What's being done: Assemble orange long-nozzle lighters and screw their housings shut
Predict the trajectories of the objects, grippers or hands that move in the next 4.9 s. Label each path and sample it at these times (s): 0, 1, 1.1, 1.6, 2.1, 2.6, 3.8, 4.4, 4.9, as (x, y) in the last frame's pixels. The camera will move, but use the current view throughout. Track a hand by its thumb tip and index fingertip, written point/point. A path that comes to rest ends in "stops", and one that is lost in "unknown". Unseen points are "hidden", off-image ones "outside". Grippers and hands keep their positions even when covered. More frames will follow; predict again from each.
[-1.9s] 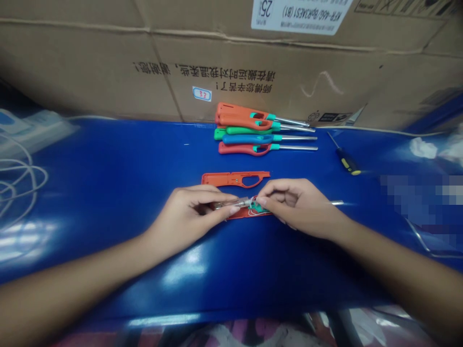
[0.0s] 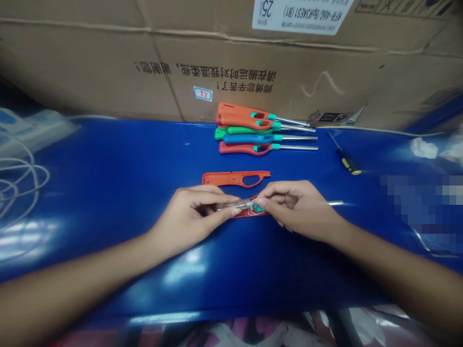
left hand: (238, 211)/(244, 203) (239, 211)/(243, 204) (238, 211)/(243, 204) (232, 217)/(244, 209) (227, 217)/(233, 212) (227, 218)/(232, 218) (227, 219)/(233, 209) (233, 228)/(257, 217) (232, 226)/(257, 214)
right hand: (254, 203)/(255, 208) (254, 202)/(256, 209) (254, 202)/(256, 209) (260, 210)/(250, 203) (257, 220)/(241, 208) (255, 216)/(241, 207) (265, 216)/(253, 209) (267, 211)/(252, 210) (268, 213)/(253, 210)

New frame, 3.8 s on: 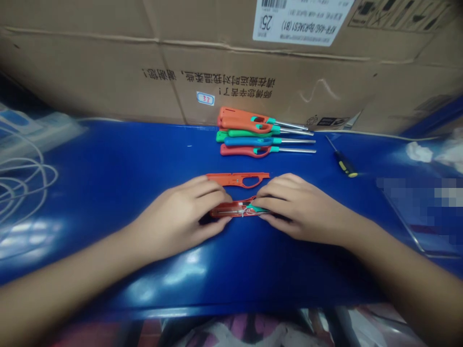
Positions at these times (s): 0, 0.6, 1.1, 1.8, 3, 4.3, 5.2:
left hand: (228, 217)/(234, 208) (233, 226)/(256, 216) (232, 224)/(256, 213) (229, 221)/(257, 213) (230, 221)/(257, 212) (231, 221)/(259, 216) (226, 207)/(246, 196)
right hand: (264, 215)/(253, 208) (266, 210)/(252, 209) (267, 212)/(253, 209) (277, 209)/(274, 211) (275, 209)/(277, 209) (271, 215)/(272, 217) (274, 199)/(263, 196)

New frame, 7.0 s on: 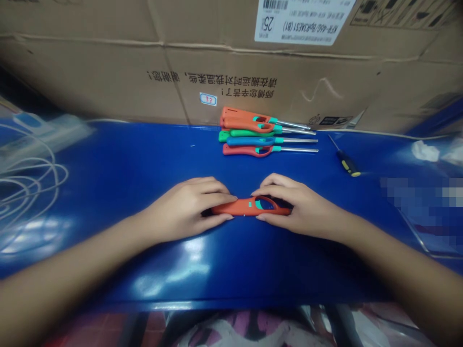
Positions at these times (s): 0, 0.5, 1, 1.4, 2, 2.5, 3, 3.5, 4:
orange long-nozzle lighter body: (249, 207) (249, 207) (249, 203) (250, 201) (252, 188) (249, 192) (247, 214) (247, 195) (248, 191)
orange lighter housing cover: (243, 205) (244, 205) (245, 199) (246, 197) (250, 185) hidden hidden hidden hidden
left hand: (230, 216)/(239, 203) (231, 217)/(239, 204) (230, 211)/(240, 200) (229, 208)/(239, 196) (227, 198)/(231, 188) (233, 190)/(236, 189) (237, 225)/(234, 216) (230, 209)/(230, 202) (228, 203)/(228, 196)
right hand: (262, 217)/(252, 201) (263, 217)/(253, 202) (264, 210)/(258, 202) (263, 207)/(262, 201) (274, 191)/(278, 187) (265, 202)/(254, 185) (261, 216)/(250, 210) (273, 193)/(268, 192) (273, 193)/(271, 190)

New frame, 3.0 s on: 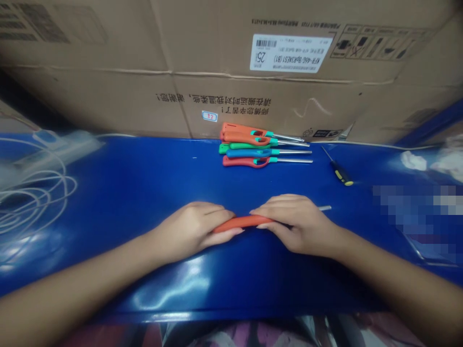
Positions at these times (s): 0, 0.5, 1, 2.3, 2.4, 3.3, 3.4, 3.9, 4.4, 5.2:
orange long-nozzle lighter body: (246, 223) (245, 205) (246, 200) (247, 202) (247, 202) (238, 197) (237, 197) (237, 203) (237, 206) (251, 202)
left hand: (236, 233)/(234, 225) (230, 218)/(230, 211) (227, 212)/(227, 205) (228, 211)/(234, 199) (226, 208)/(233, 198) (231, 206)/(229, 194) (232, 206)/(229, 194) (232, 213)/(232, 203) (231, 214)/(232, 206) (230, 209)/(239, 194)
right hand: (258, 224)/(248, 218) (270, 202)/(264, 201) (270, 202)/(268, 199) (269, 202)/(271, 202) (268, 203)/(269, 200) (270, 205)/(266, 198) (270, 207)/(265, 198) (270, 207)/(267, 205) (271, 208)/(266, 208) (284, 194)/(285, 187)

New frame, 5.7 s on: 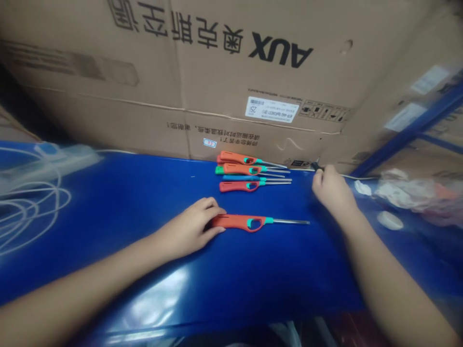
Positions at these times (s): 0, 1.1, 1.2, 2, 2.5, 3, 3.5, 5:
orange long-nozzle lighter body: (245, 223) (243, 227) (246, 228) (254, 227) (255, 227) (254, 228) (252, 230) (250, 230)
black and yellow screwdriver: (317, 167) (241, 176) (258, 176) (268, 203) (268, 202) (271, 207) hidden (264, 215)
left hand: (222, 226)/(228, 218) (230, 244)/(231, 229) (232, 246)/(235, 229) (240, 238)/(242, 230) (238, 236)/(238, 238) (236, 240)/(239, 241) (236, 240)/(238, 242) (235, 246)/(249, 228)
right hand: (315, 174)/(315, 173) (243, 176)/(240, 174) (264, 172)/(260, 173) (276, 184)/(269, 197) (279, 180)/(270, 196) (276, 189)/(273, 200) unknown

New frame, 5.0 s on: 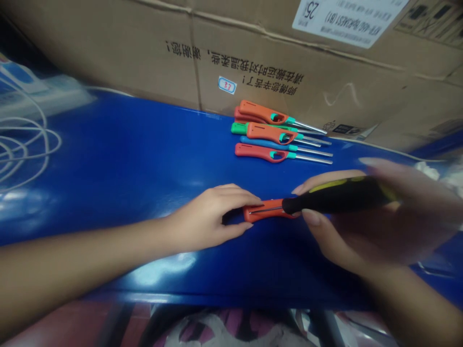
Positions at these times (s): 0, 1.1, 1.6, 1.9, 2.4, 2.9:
black and yellow screwdriver: (318, 200) (294, 187) (284, 186) (288, 184) (300, 192) (289, 191)
right hand: (296, 211)/(310, 184) (285, 186)/(273, 145) (305, 179)/(281, 142) (306, 181)/(286, 150) (299, 185)/(290, 148) (305, 193)/(285, 162)

